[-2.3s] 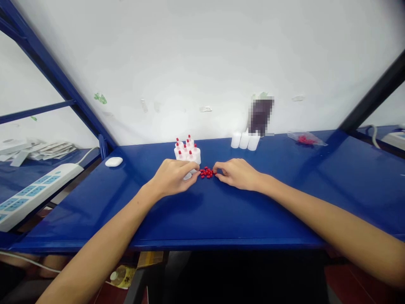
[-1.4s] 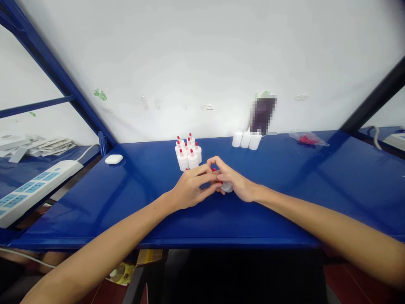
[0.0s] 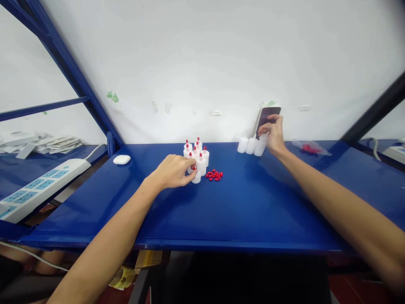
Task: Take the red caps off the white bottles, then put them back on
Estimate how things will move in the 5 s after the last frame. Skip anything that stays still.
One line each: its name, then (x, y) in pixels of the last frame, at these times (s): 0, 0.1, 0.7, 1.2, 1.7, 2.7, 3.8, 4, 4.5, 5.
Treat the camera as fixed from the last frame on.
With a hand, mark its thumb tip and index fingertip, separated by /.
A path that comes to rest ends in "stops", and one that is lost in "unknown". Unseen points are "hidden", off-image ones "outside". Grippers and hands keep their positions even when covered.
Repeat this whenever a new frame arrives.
white plastic bottle: (261, 146) (260, 146) (247, 169) (242, 171) (240, 175) hidden (232, 184) (234, 185) (235, 176) (232, 171)
left hand: (194, 171)/(189, 172) (194, 172)/(190, 172) (217, 186)/(220, 181) (218, 186)/(217, 185) (232, 203)/(236, 203) (229, 187)/(232, 186) (194, 162)/(194, 160) (207, 174)/(206, 174) (208, 182)/(209, 181) (213, 185)/(210, 185)
right hand: (267, 128)/(270, 120) (265, 131)/(267, 122) (247, 158)/(246, 153) (238, 161)/(237, 168) (230, 166)/(233, 176) (223, 182)/(226, 194) (222, 182)/(219, 179) (221, 189)/(221, 186) (232, 170)/(230, 172) (227, 170)/(222, 169)

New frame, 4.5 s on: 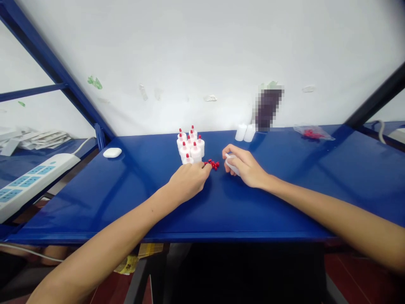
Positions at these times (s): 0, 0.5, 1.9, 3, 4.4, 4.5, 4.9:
white plastic bottle: (232, 165) (229, 160) (230, 176) (237, 162) (231, 172) hidden hidden
left hand: (204, 173)/(205, 172) (209, 176)/(206, 175) (220, 172)/(221, 171) (219, 176)/(222, 167) (224, 169)/(226, 162) (225, 172)/(226, 170) (227, 179)/(227, 180)
right hand: (228, 159)/(227, 161) (223, 159)/(218, 159) (221, 168)/(222, 178) (230, 150)/(231, 164) (224, 163)/(227, 177) (222, 168)/(221, 179) (220, 177)/(221, 186)

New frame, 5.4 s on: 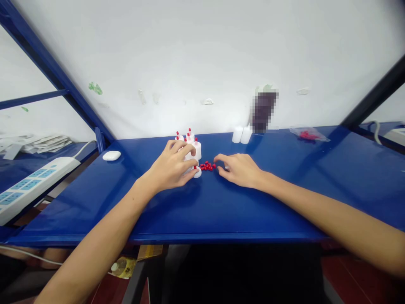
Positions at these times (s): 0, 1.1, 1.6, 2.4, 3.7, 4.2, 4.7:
white plastic bottle: (196, 171) (192, 164) (182, 162) stops
white plastic bottle: hidden hidden (227, 173) hidden (195, 168) stops
white plastic bottle: (246, 135) (246, 135) (246, 135) (246, 135) (247, 133) (247, 132) (244, 151)
small red cap: (195, 167) hidden (180, 152) stops
left hand: (197, 168)/(194, 166) (201, 173)/(206, 172) (214, 181)/(216, 177) (220, 184)/(218, 182) (197, 166)/(200, 164) (195, 164)/(200, 164) (205, 167)/(210, 167)
right hand: (219, 168)/(214, 163) (216, 169)/(214, 167) (210, 181)/(213, 181) (216, 185)/(210, 177) (251, 117)/(252, 109) (251, 123)/(252, 113) (246, 141)/(244, 139)

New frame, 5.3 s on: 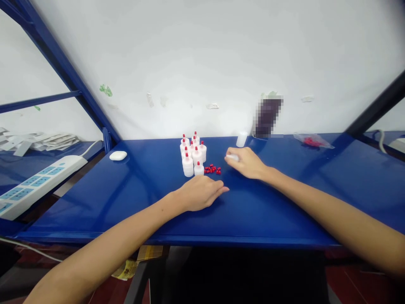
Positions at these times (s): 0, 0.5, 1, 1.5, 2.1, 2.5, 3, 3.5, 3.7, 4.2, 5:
white plastic bottle: (234, 159) (246, 159) (242, 160) (241, 164) (233, 173) (236, 175) (239, 168) (241, 167) (238, 169) (237, 169) (229, 175)
small red cap: (198, 163) (198, 163) (198, 163) (198, 163) (198, 163) (198, 163) (199, 154) (199, 160) stops
small red cap: hidden hidden hidden hidden hidden hidden (221, 177) (221, 177) (222, 177) (221, 179) (223, 166)
left hand: (226, 190)/(215, 194) (218, 176)/(218, 169) (221, 178)/(222, 174) (221, 172)/(223, 170) (225, 177)/(226, 173) (227, 180)/(229, 178) (201, 157)/(201, 153) (204, 164)/(199, 169) (221, 180)/(214, 184) (221, 181)/(220, 182) (226, 170)/(224, 168)
right hand: (227, 160)/(229, 163) (235, 146)/(237, 152) (231, 148)/(232, 160) (227, 161)/(229, 168) (220, 178)/(218, 174) (220, 176)/(229, 185) (230, 154)/(229, 170) (233, 152)/(230, 167) (231, 153)/(228, 167) (230, 153)/(227, 167) (223, 162)/(225, 180)

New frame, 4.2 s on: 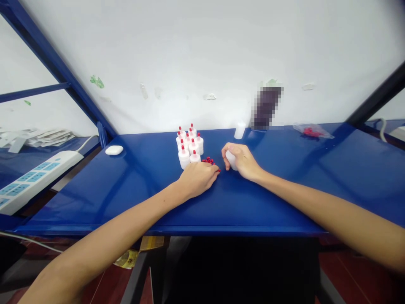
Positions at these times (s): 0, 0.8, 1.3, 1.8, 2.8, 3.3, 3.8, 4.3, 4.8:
white plastic bottle: (232, 160) (224, 166) (224, 168) (227, 164) (231, 158) (231, 159) (226, 159) (222, 160) (225, 164)
small red cap: (218, 171) (219, 158) hidden hidden hidden hidden hidden hidden hidden
left hand: (218, 173)/(217, 174) (222, 161)/(220, 159) (222, 162)/(221, 160) (226, 167)/(225, 166) (192, 146)/(192, 146) (193, 146)/(194, 142) (225, 191)/(224, 192) (222, 173)/(206, 185) (219, 160)/(217, 165)
right hand: (226, 144)/(224, 159) (219, 154)/(221, 172) (218, 154)/(223, 173) (214, 159)/(216, 176) (225, 148)/(223, 156) (224, 148)/(228, 162) (215, 161)/(217, 162) (216, 160)/(215, 158) (216, 164)/(214, 159)

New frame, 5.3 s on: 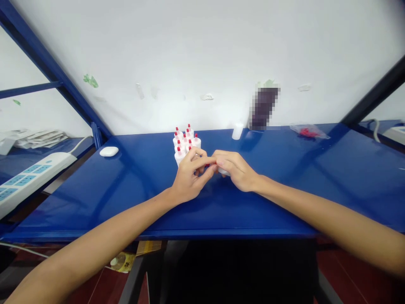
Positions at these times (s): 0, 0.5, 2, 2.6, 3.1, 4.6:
white plastic bottle: (223, 171) (218, 173) (231, 175) hidden hidden (193, 170)
small red cap: hidden (213, 165) (213, 173) hidden hidden hidden
left hand: (216, 167)/(219, 165) (213, 171)/(214, 171) (211, 174)/(216, 168) (211, 175)/(212, 174) (218, 184)/(221, 181) (203, 166)/(202, 167)
right hand: (216, 158)/(219, 174) (214, 164)/(213, 168) (211, 173)/(213, 173) (210, 175)/(216, 178) (213, 183)/(210, 179) (212, 172)/(209, 170)

